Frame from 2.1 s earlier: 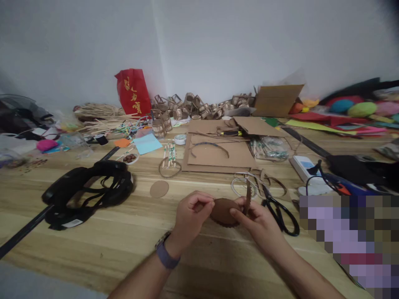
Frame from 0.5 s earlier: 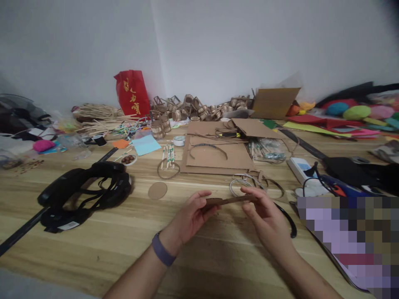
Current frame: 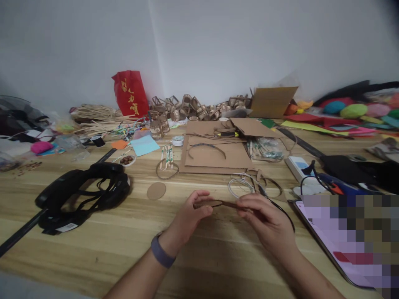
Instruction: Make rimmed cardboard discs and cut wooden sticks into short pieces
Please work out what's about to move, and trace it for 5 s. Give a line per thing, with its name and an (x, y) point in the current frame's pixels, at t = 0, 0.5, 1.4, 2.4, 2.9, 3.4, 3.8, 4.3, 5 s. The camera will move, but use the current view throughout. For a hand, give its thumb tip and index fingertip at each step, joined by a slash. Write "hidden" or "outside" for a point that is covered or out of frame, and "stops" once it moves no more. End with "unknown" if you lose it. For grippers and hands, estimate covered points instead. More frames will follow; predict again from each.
rimmed cardboard disc: (211, 204) (212, 206) (216, 209) (223, 221) (216, 228) (215, 225) (214, 229) (212, 224) (210, 224)
left hand: (214, 209)/(209, 195) (220, 214)/(212, 197) (215, 216)/(215, 200) (211, 200)/(219, 202) (214, 209)/(231, 217) (212, 205)/(226, 214) (213, 209)/(228, 211) (210, 202)/(224, 209) (207, 201)/(223, 212)
right hand: (238, 209)/(236, 208) (230, 221)/(222, 220) (228, 217)/(220, 214) (232, 208)/(228, 209) (226, 214)/(221, 212) (224, 213)/(221, 212) (221, 218)/(222, 218) (220, 220)/(217, 209) (219, 221)/(213, 205)

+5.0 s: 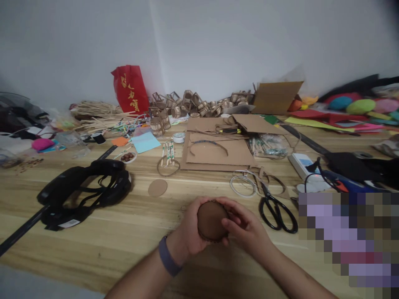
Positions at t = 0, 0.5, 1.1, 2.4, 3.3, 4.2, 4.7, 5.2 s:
rimmed cardboard disc: (213, 221) (216, 226) (216, 235) (214, 225) (217, 220) (225, 211) (222, 199) (197, 180)
left hand: (210, 199)/(226, 209) (217, 201)/(237, 212) (219, 210)/(238, 229) (216, 205)/(229, 216) (204, 191)/(234, 212) (237, 236)/(214, 185) (201, 200)/(193, 184) (166, 176)/(168, 177)
right hand: (221, 219)/(215, 203) (229, 209)/(224, 211) (232, 220)/(227, 223) (227, 211)/(217, 211) (221, 210)/(219, 202) (230, 202)/(226, 196) (227, 194)/(227, 189) (214, 196)/(214, 187)

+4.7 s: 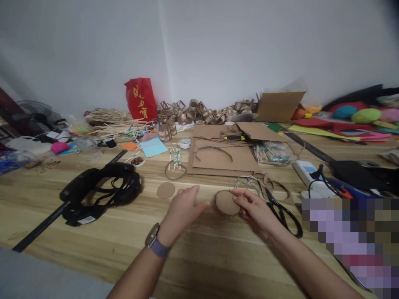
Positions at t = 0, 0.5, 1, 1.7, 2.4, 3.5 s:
rimmed cardboard disc: (228, 203) (204, 184) stops
long corrugated cardboard strip: (175, 172) (176, 172) (209, 195) (246, 234) (248, 228) (250, 236)
left hand: (208, 202)/(200, 188) (174, 179)/(175, 181) (209, 200)/(209, 204) (223, 231)/(223, 231) (225, 230)/(223, 230) (225, 228)/(226, 229)
right hand: (232, 197)/(232, 193) (220, 199)/(220, 191) (228, 215)/(218, 212) (265, 244)/(260, 234) (260, 196)/(245, 176) (256, 179)/(257, 176)

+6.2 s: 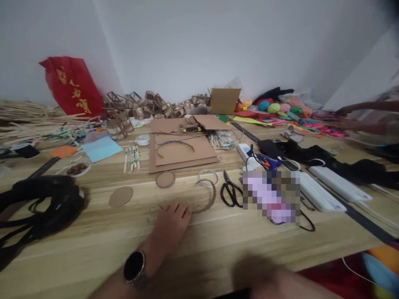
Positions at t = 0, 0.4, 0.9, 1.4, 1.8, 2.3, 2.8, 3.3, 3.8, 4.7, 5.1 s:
long corrugated cardboard strip: (204, 209) (200, 218) (207, 217) (210, 220) (197, 219) (197, 219) (197, 219) (197, 219) (197, 219) (189, 218) (184, 219)
thin roll of white tape: (208, 177) (208, 177) (208, 177) (201, 174) (189, 188) (182, 190) (194, 188) (190, 191) (204, 179) (216, 224) (211, 224)
left hand: (182, 217)/(189, 212) (190, 223)/(192, 224) (192, 228)/(192, 231) (192, 225)/(193, 229) (180, 197)/(179, 196) (183, 201)/(182, 205) (182, 203)/(184, 197) (179, 201)/(181, 203) (170, 197)/(169, 192) (180, 221)/(184, 222) (175, 222)/(183, 212)

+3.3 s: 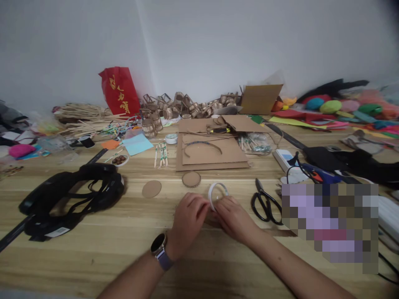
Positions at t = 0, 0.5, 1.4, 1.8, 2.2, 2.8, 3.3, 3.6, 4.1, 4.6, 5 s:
long corrugated cardboard strip: (226, 228) (226, 228) (218, 224) (212, 224) (209, 225) (207, 225) (207, 226) (207, 225) (207, 226) (206, 227) (212, 225)
thin roll of white tape: (218, 196) (234, 185) (248, 237) (242, 236) (238, 238) stops
left hand: (207, 204)/(209, 206) (199, 199)/(197, 193) (205, 224)/(209, 226) (200, 224)/(208, 215) (199, 223)/(209, 213) (197, 224)/(207, 218) (198, 223)/(204, 223) (198, 222)/(204, 226) (200, 222)/(203, 228) (198, 217)/(201, 222) (209, 223)/(211, 227)
right hand: (216, 210)/(215, 215) (230, 195)/(227, 199) (224, 220)/(229, 220) (218, 222)/(224, 224) (215, 222)/(222, 224) (212, 222)/(220, 225) (215, 222)/(221, 225) stops

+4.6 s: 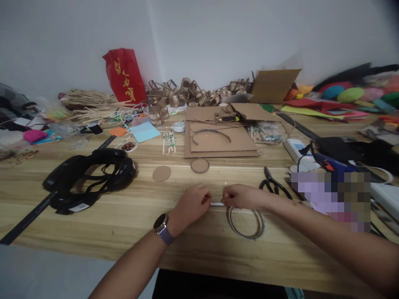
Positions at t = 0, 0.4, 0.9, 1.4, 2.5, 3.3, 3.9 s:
long corrugated cardboard strip: (218, 207) (223, 206) (221, 206) (223, 207) (234, 206) (227, 206) (228, 206)
thin roll of white tape: (246, 220) (246, 221) (246, 221) (247, 219) (276, 218) (266, 221) (260, 219)
left hand: (207, 200)/(210, 204) (218, 205)/(219, 209) (214, 204)/(216, 209) (214, 204)/(215, 211) (213, 204)/(222, 209) (211, 203)/(211, 208) (220, 203)/(218, 208)
right hand: (226, 205)/(231, 209) (225, 204)/(230, 208) (224, 205)/(232, 208) (223, 201)/(233, 206) (247, 205)/(252, 207) (242, 205)/(248, 211) (236, 205)/(241, 211)

